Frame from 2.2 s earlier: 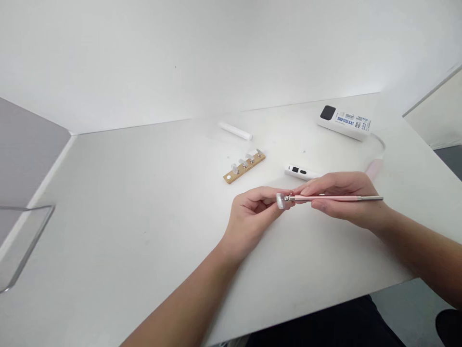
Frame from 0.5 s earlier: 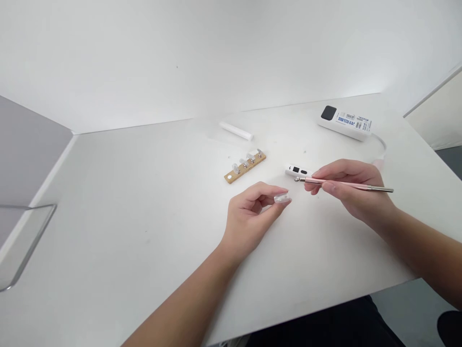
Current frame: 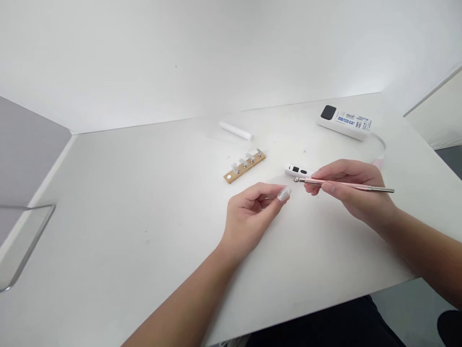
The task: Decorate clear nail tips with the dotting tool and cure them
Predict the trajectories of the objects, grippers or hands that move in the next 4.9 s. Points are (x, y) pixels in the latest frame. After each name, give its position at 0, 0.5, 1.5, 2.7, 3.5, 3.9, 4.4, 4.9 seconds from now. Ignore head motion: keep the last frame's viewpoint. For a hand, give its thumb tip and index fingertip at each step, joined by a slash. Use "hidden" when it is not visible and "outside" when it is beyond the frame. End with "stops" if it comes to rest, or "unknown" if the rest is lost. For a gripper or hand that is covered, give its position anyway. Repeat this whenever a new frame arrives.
pink ball-tipped dotting tool: (344, 185) (338, 189) (336, 204) (334, 200) stops
left hand: (291, 195)/(288, 196) (290, 196)/(278, 200) (292, 199)/(283, 203) (295, 204)/(286, 207) (297, 202)/(286, 204) (296, 203)/(286, 204) (296, 202)/(285, 205) (300, 204)/(285, 203)
right hand: (316, 187)/(315, 182) (310, 192)/(308, 186) (312, 213)/(304, 204) (310, 206)/(303, 197) (312, 210)/(305, 203) (311, 211)/(304, 202) (312, 211)/(303, 204) (313, 207)/(305, 200)

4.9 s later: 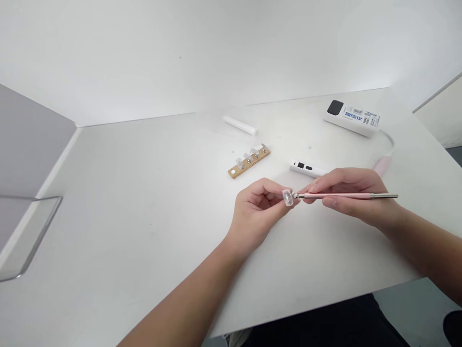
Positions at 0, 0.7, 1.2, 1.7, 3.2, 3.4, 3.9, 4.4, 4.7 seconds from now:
left hand: (307, 200)/(291, 199) (302, 196)/(287, 198) (302, 197)/(289, 192) (298, 194)/(285, 194) (301, 195)/(285, 197) (302, 194)/(293, 190) (309, 202)/(295, 207) (311, 207)/(296, 207) (305, 204)/(296, 206)

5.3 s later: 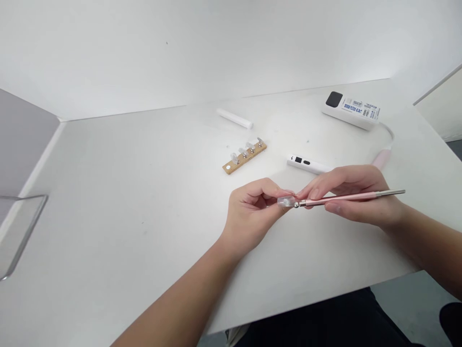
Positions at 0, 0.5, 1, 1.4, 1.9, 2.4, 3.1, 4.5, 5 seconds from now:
clear nail tip on small metal stand: (286, 201) (286, 201) (285, 200) (284, 199) (283, 197) (283, 195) (275, 177) stops
pink ball-tipped dotting tool: (349, 198) (349, 197) (350, 196) (348, 194) (348, 194) (350, 194) (355, 140) (306, 146) (306, 146)
left hand: (303, 200)/(293, 202) (304, 200)/(292, 203) (305, 200)/(289, 205) (309, 202)/(286, 206) (306, 201)/(286, 206) (305, 202)/(284, 205) (288, 185)/(277, 182) stops
right hand: (323, 208)/(315, 202) (322, 208)/(314, 201) (321, 205)/(316, 200) (320, 201)/(315, 195) (321, 202)/(314, 197) (321, 203)/(314, 197) (338, 145)/(335, 136) (284, 332)/(279, 328) unknown

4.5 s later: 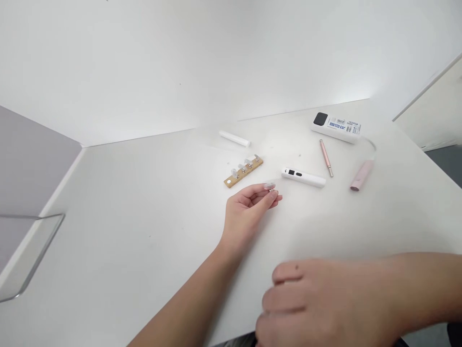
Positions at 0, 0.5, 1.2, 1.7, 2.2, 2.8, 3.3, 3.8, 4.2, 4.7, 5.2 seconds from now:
clear nail tip on small metal stand: (270, 187) (272, 188) (273, 189) (271, 188) (274, 188) (279, 194) (285, 200) (284, 195) (282, 194) (281, 196) (279, 197)
white UV curing pen lamp: (304, 177) (304, 177) (304, 177) (315, 172) (335, 167) (332, 172) (336, 180) (334, 182) (338, 180) (334, 181) (333, 182)
left hand: (282, 192)/(275, 189) (282, 192)/(273, 191) (281, 191)/(273, 187) (280, 190)/(271, 191) (281, 190)/(272, 189) (285, 195)/(279, 197) (288, 204)/(284, 205) (287, 199)/(283, 200) (285, 198)/(282, 194) (286, 200)/(284, 197) (281, 200)/(280, 196)

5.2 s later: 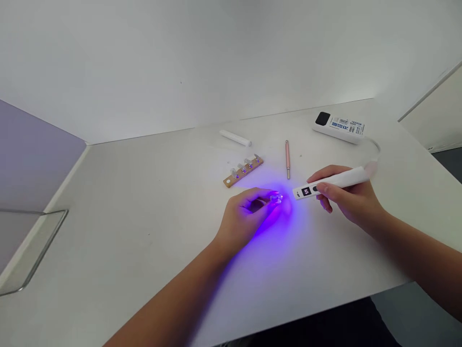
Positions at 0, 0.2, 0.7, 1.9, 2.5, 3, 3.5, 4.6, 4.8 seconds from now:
right hand: (314, 188)/(310, 188) (313, 187)/(310, 188) (308, 194)/(307, 192) (310, 191)/(308, 190) (309, 192)/(308, 192) stops

